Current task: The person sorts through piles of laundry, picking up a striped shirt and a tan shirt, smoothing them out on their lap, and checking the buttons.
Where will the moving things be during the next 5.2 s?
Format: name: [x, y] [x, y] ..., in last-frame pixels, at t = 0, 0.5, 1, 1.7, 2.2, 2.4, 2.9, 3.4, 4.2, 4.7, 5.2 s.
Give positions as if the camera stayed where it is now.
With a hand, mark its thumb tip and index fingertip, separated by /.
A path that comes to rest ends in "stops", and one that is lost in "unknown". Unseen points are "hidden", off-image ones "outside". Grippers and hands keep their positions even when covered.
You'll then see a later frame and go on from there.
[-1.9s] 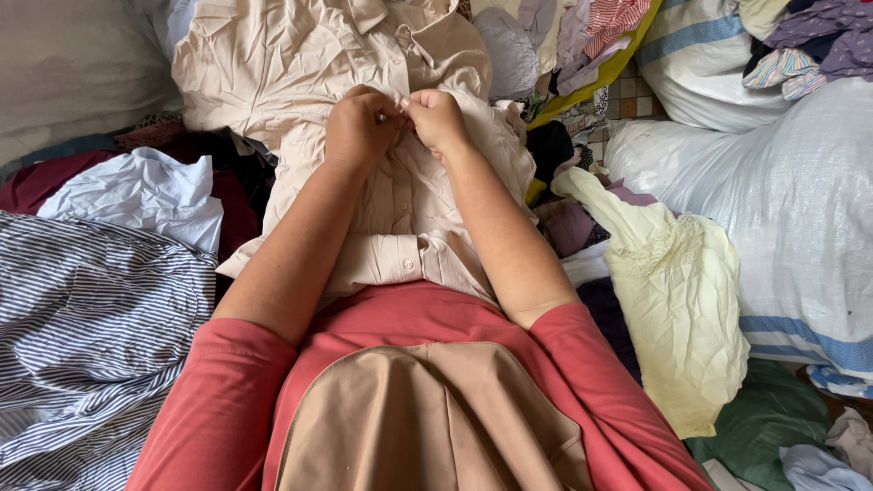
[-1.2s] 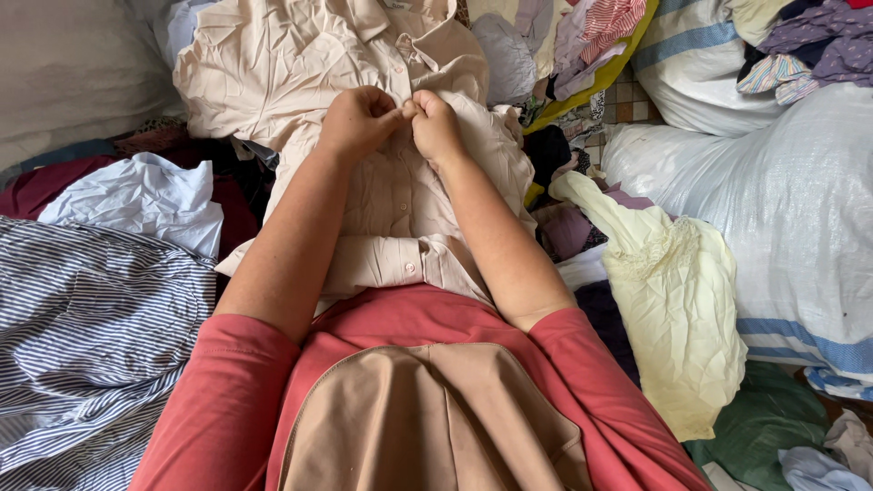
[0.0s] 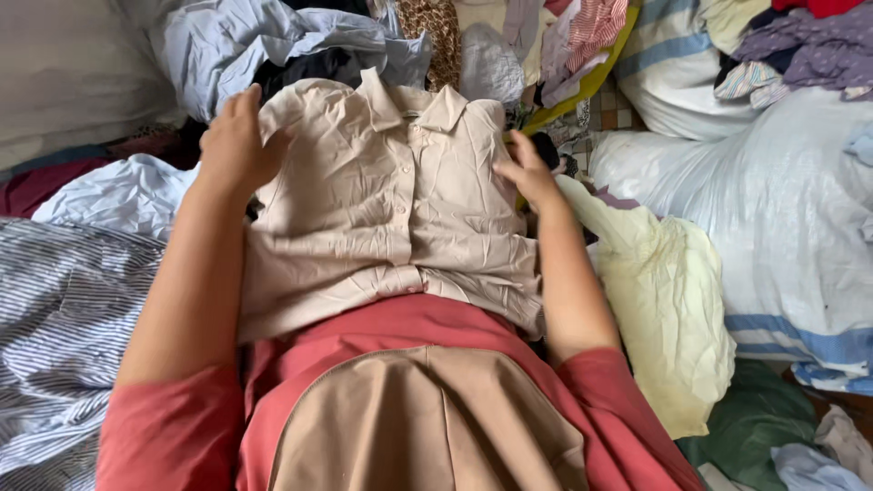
tan button-up shirt: [396, 211] [386, 175] outside [349, 84] [350, 49] [327, 61] [345, 43] [361, 63] [373, 151] [360, 151] outside
left hand: [290, 140]/[266, 107] [204, 37]/[175, 32] unknown
right hand: [498, 166]/[520, 131] [549, 80]/[555, 76] outside [536, 126]/[525, 140] [525, 45]/[524, 52] [456, 96]/[431, 83] [438, 134]/[425, 110] [469, 141]/[454, 127] [459, 162]/[485, 138] [488, 137]/[492, 134] [97, 243]/[67, 201]

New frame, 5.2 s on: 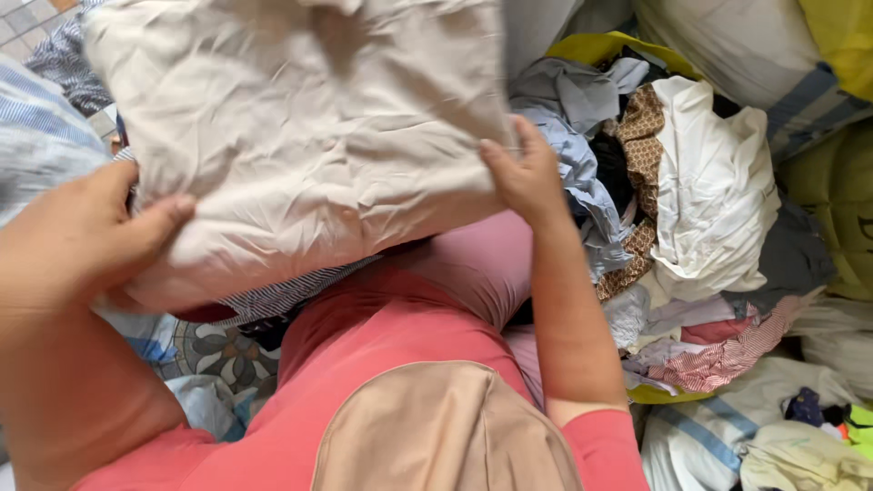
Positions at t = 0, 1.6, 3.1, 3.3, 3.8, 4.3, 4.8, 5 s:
tan button-up shirt: [307, 143] [352, 158] stops
light blue pinstriped shirt: [580, 184] [590, 167] [686, 224] [653, 197] [564, 210] [580, 222] [587, 225] [580, 226]
left hand: [187, 196]/[139, 188] [561, 268]/[579, 223] [585, 35]/[550, 52] [544, 232]/[553, 201] [494, 234]/[487, 217] [556, 229]/[532, 226] [552, 189]/[552, 205] [540, 189]/[550, 197]
right hand: [488, 147]/[503, 121] [655, 217]/[653, 213] outside [675, 303]/[700, 304] [529, 280]/[532, 272] [519, 272]/[533, 265] [548, 279]/[546, 276] [517, 287]/[517, 279]

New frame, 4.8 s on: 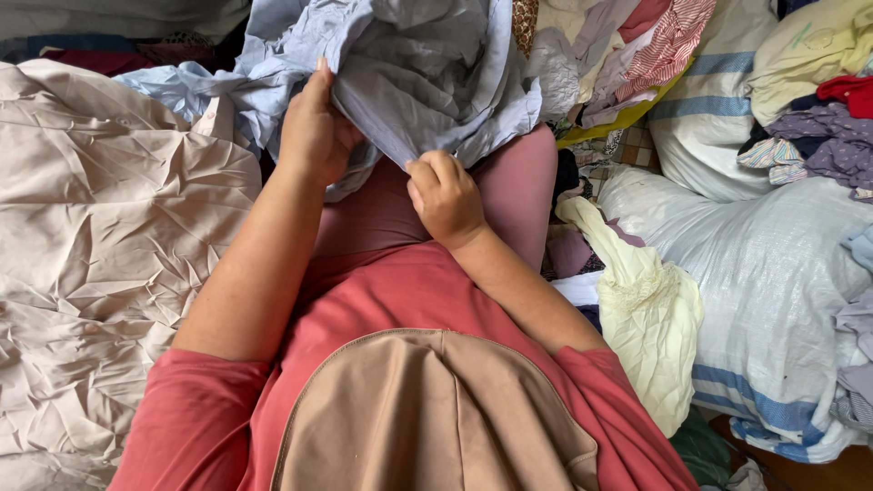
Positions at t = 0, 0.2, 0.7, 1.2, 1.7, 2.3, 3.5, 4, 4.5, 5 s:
light blue pinstriped shirt: [396, 75] [393, 79] [387, 75] [384, 76] [366, 73] [355, 74] [363, 94] [363, 97] [362, 97] [367, 90]
left hand: [327, 62]/[351, 75] [322, 67]/[345, 62] [288, 53]/[327, 48] [278, 56]/[327, 44] [331, 99]/[351, 112] [366, 171]/[354, 181] [375, 182]/[370, 175] [373, 182]/[372, 173] [376, 186]/[378, 182] [382, 184]/[381, 173]
right hand: [417, 166]/[410, 167] [397, 201]/[388, 195] [396, 169]/[396, 158] [366, 181]/[364, 170] [382, 138]/[387, 142] [419, 81]/[423, 86] [382, 176]/[384, 177] [384, 169]/[388, 177] [379, 177]/[381, 182] [391, 166]/[380, 181]

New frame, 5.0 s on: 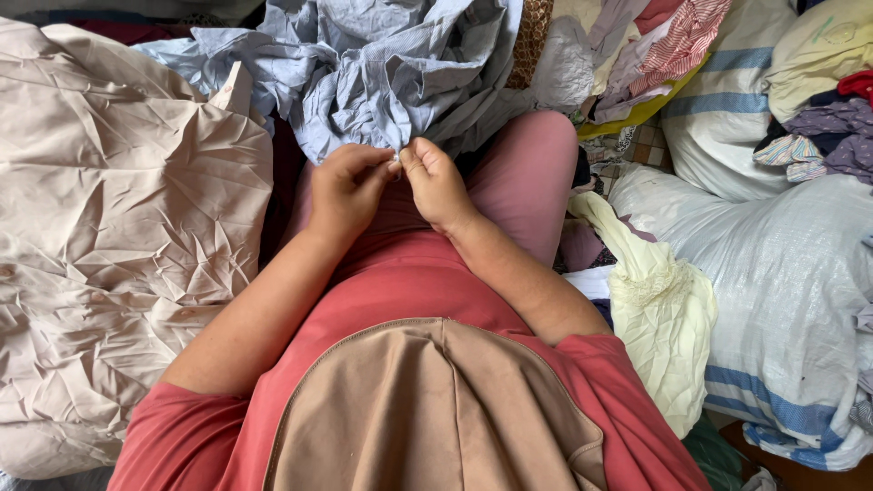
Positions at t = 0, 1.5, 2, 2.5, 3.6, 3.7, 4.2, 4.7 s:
light blue pinstriped shirt: [382, 68] outside outside [501, 5] [445, 71] [442, 75] [426, 103] [417, 112]
right hand: [403, 148]/[392, 163] outside unknown

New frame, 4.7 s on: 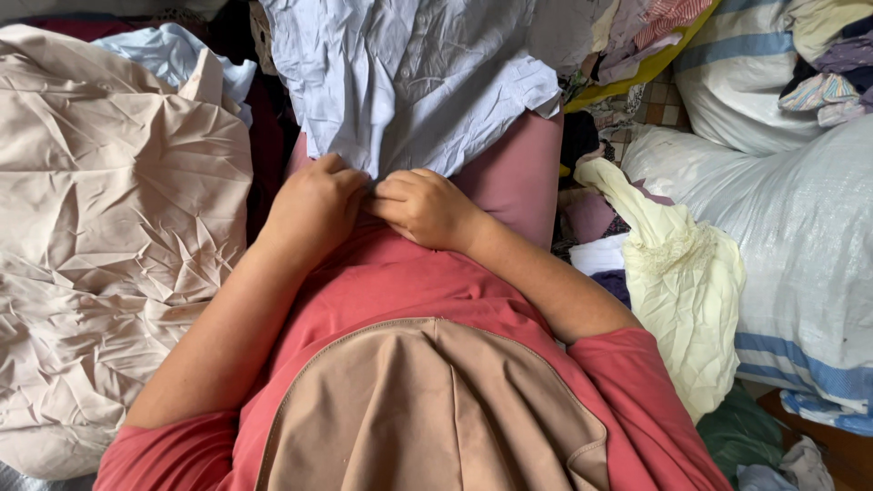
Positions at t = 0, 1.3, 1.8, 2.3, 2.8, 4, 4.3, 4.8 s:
light blue pinstriped shirt: [396, 75] [395, 57] [392, 51] [389, 53] [387, 55] [385, 54] [385, 51] [386, 45]
left hand: [361, 189]/[357, 190] [364, 121]/[365, 120] [368, 124]/[378, 118] [379, 130]/[375, 119] [380, 130]/[381, 122] [382, 135]/[381, 126] [381, 128]/[382, 125] [375, 108]/[371, 101]
right hand: [375, 213]/[374, 210] [383, 126]/[384, 123] [384, 117]/[386, 121] [395, 120]/[389, 124] [379, 119]/[382, 123] [394, 118]/[391, 132] [399, 114]/[396, 133] [399, 100]/[397, 95]

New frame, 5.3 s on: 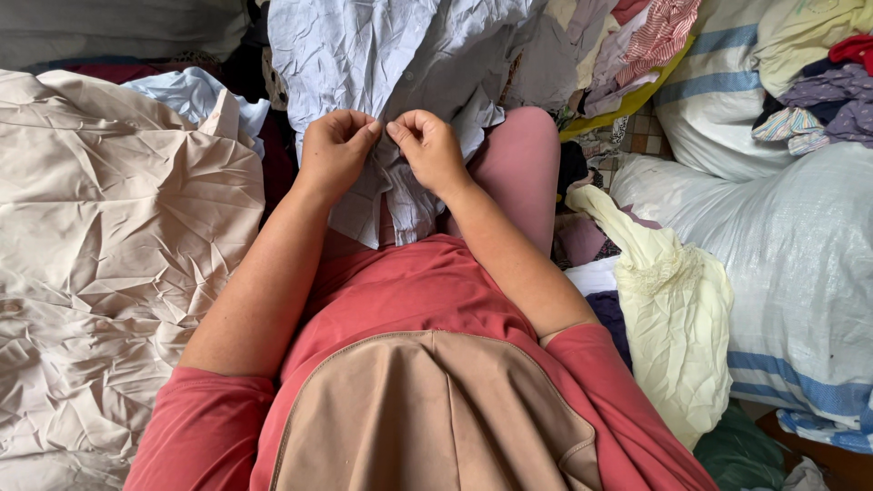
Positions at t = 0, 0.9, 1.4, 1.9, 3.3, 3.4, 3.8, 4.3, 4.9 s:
left hand: [376, 126]/[379, 129] [375, 122]/[383, 124] [391, 145]/[389, 134] [387, 116]/[376, 110] [385, 117]/[389, 113] [388, 118]/[386, 114] [394, 130]/[390, 122] [396, 127]/[374, 116] [377, 129]/[371, 111]
right hand: [388, 123]/[390, 130] [394, 117]/[392, 126] [397, 122]/[393, 134] [370, 161]/[389, 160] [394, 111]/[392, 117] [399, 116]/[394, 124] [405, 117]/[397, 121] [378, 169]/[382, 166] [390, 116]/[391, 109]

